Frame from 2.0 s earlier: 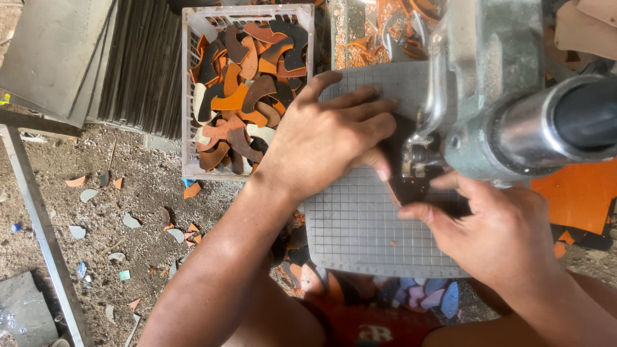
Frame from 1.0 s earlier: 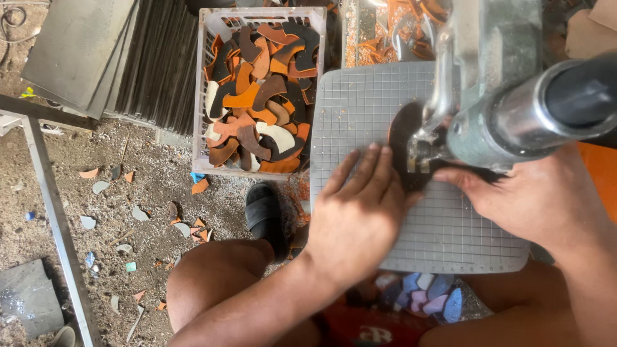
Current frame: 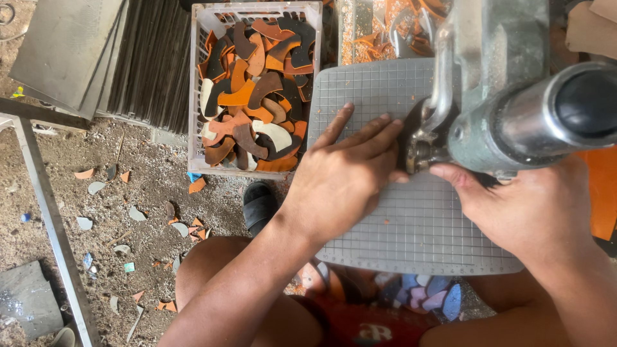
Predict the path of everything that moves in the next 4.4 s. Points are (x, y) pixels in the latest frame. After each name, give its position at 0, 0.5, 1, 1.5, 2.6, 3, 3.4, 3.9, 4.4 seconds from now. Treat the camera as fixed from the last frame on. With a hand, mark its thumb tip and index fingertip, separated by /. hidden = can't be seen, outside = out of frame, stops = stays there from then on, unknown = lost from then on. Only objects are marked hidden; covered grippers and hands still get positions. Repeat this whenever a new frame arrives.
curved dark brown and orange leather piece: (415, 125) (418, 121) (402, 79) (268, 86) stops
curved dark brown and orange leather piece: hidden hidden hidden hidden (409, 300) (404, 253) (404, 222) (421, 207) (429, 204)
left hand: (401, 175)/(391, 161) (395, 166)/(396, 147) (390, 108)/(377, 87) (247, 88)/(230, 78) (256, 118)/(243, 108) (376, 269)/(389, 232) (385, 260)/(372, 216) (409, 240)/(386, 209) (418, 232)/(394, 195)
right hand: (437, 171)/(473, 154) (440, 166)/(463, 161) (447, 160)/(451, 148) (427, 228)/(433, 215) (443, 319)/(431, 282) (436, 240)/(428, 183) (444, 263)/(433, 221) (438, 272)/(441, 195) (448, 249)/(448, 181)

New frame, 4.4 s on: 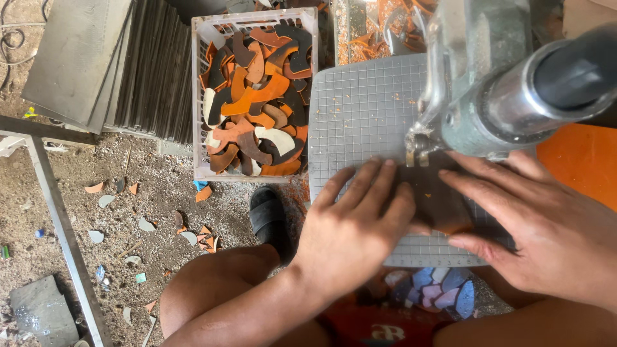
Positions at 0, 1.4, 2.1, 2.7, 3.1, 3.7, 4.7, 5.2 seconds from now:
curved dark brown and orange leather piece: (433, 197) (428, 188) (428, 189) (424, 186) (423, 183) (418, 177) (406, 148) (411, 135)
left hand: (423, 225)/(397, 190) (411, 216)/(388, 188) (409, 208)/(379, 197) (402, 199)/(375, 178) (396, 187)/(376, 166) (392, 174)/(380, 141) (424, 199)/(389, 187) (407, 188)/(385, 171)
right hand: (455, 242)/(452, 173) (454, 238)/(447, 173) (455, 237)/(448, 172) (432, 231)/(445, 170) (425, 225)/(444, 166) (407, 213)/(442, 168) (452, 170)/(453, 156) (444, 172)/(458, 162)

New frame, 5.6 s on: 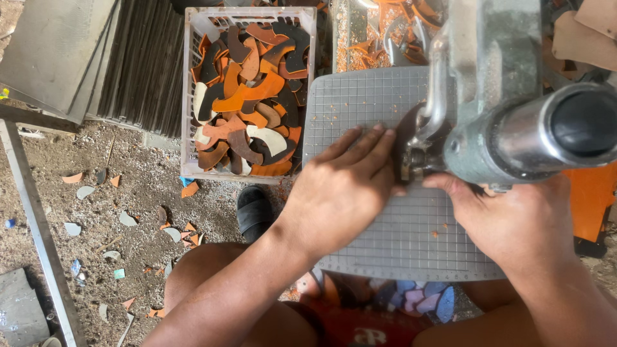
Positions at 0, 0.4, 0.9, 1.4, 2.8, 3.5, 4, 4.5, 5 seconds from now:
curved dark brown and orange leather piece: (408, 137) (410, 132) (414, 106) (269, 115) stops
left hand: (399, 193)/(379, 170) (395, 184)/(383, 161) (396, 152)/(410, 120) (256, 70)/(245, 70) (282, 171)/(273, 156) (387, 245)/(377, 213) (398, 229)/(391, 197) (396, 230)/(389, 200) (399, 224)/(387, 197)
right hand: (428, 177)/(449, 160) (434, 176)/(453, 162) (437, 157)/(462, 148) (554, 88)/(579, 68) (381, 259)/(372, 245) (458, 255)/(438, 230) (450, 256)/(439, 223) (459, 248)/(447, 222) (455, 243)/(443, 222)

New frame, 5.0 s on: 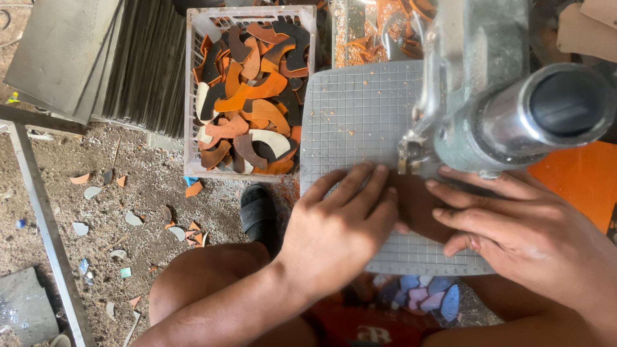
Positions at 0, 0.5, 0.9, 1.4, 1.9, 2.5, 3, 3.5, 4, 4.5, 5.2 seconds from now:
curved reddish-brown and orange leather piece: (417, 204) (417, 203) (418, 199) (415, 195) (411, 186) (404, 171) (403, 161) (405, 148) (402, 133) (413, 127) (417, 121)
left hand: (395, 220)/(382, 193) (393, 213)/(378, 187) (389, 208)/(373, 180) (381, 190)/(378, 166) (385, 180)/(378, 148) (383, 163)/(375, 121) (383, 157)/(374, 111) (388, 150)/(375, 93) (382, 154)/(367, 147) (402, 185)/(382, 176) (393, 177)/(393, 148)
right hand: (454, 239)/(442, 218) (460, 238)/(441, 213) (442, 237)/(455, 189) (417, 231)/(450, 162) (415, 223)/(448, 168) (397, 213)/(445, 153) (389, 205)/(441, 136) (376, 191)/(437, 137) (437, 179)/(482, 137) (436, 152)/(440, 129) (441, 137)/(455, 128)

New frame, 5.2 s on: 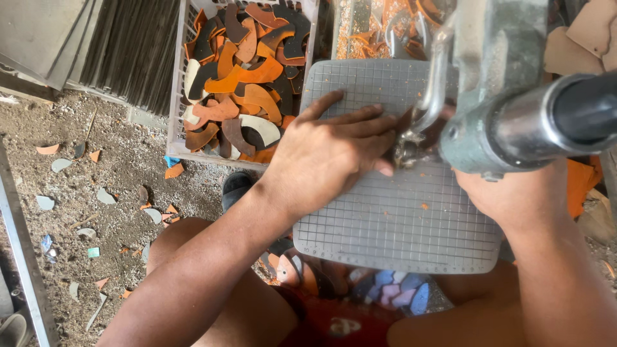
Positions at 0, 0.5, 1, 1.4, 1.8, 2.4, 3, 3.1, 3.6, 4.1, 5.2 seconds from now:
curved reddish-brown and orange leather piece: (413, 120) (402, 72) (271, 97) stops
curved brown leather piece: hidden hidden hidden hidden (354, 265) (398, 208) (399, 202) (399, 200) (401, 201) (404, 199) (399, 186)
left hand: (389, 171)/(391, 143) (390, 111)/(386, 81) (221, 70)/(208, 58) (187, 116)/(184, 108) (230, 120)/(225, 108) (378, 237)/(371, 205) (375, 215)/(368, 186) (375, 214)/(368, 186) (373, 213)/(366, 189) (376, 201)/(362, 187) (375, 177)/(364, 150)
right hand: (439, 135)/(454, 128) (447, 118)/(449, 111) (430, 154)/(441, 136) (333, 252)/(343, 235) (370, 256)/(371, 246) (431, 266)/(419, 242) (447, 231)/(425, 221) (448, 231)/(425, 220) (451, 230)/(423, 218) (441, 233)/(431, 208) (402, 224)/(435, 158)

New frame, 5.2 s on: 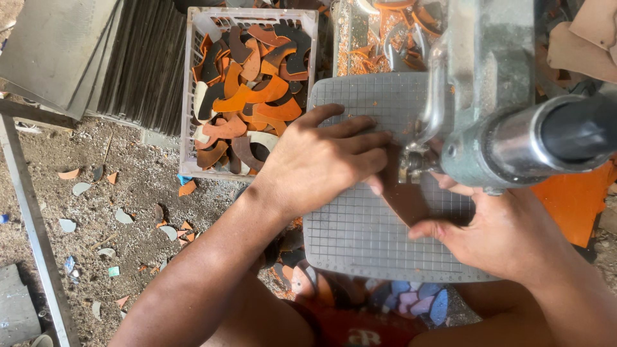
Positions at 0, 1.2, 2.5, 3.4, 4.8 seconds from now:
curved brown leather piece: (405, 195) (395, 166) (399, 137) (406, 104) (230, 128)
left hand: (381, 186)/(369, 160) (379, 159)/(377, 105) (394, 196)/(376, 168) (381, 137)/(400, 119) (247, 182)/(229, 170)
right hand: (409, 231)/(438, 166) (386, 210)/(437, 146) (415, 224)/(446, 182) (395, 210)/(434, 175) (377, 250)/(367, 232)

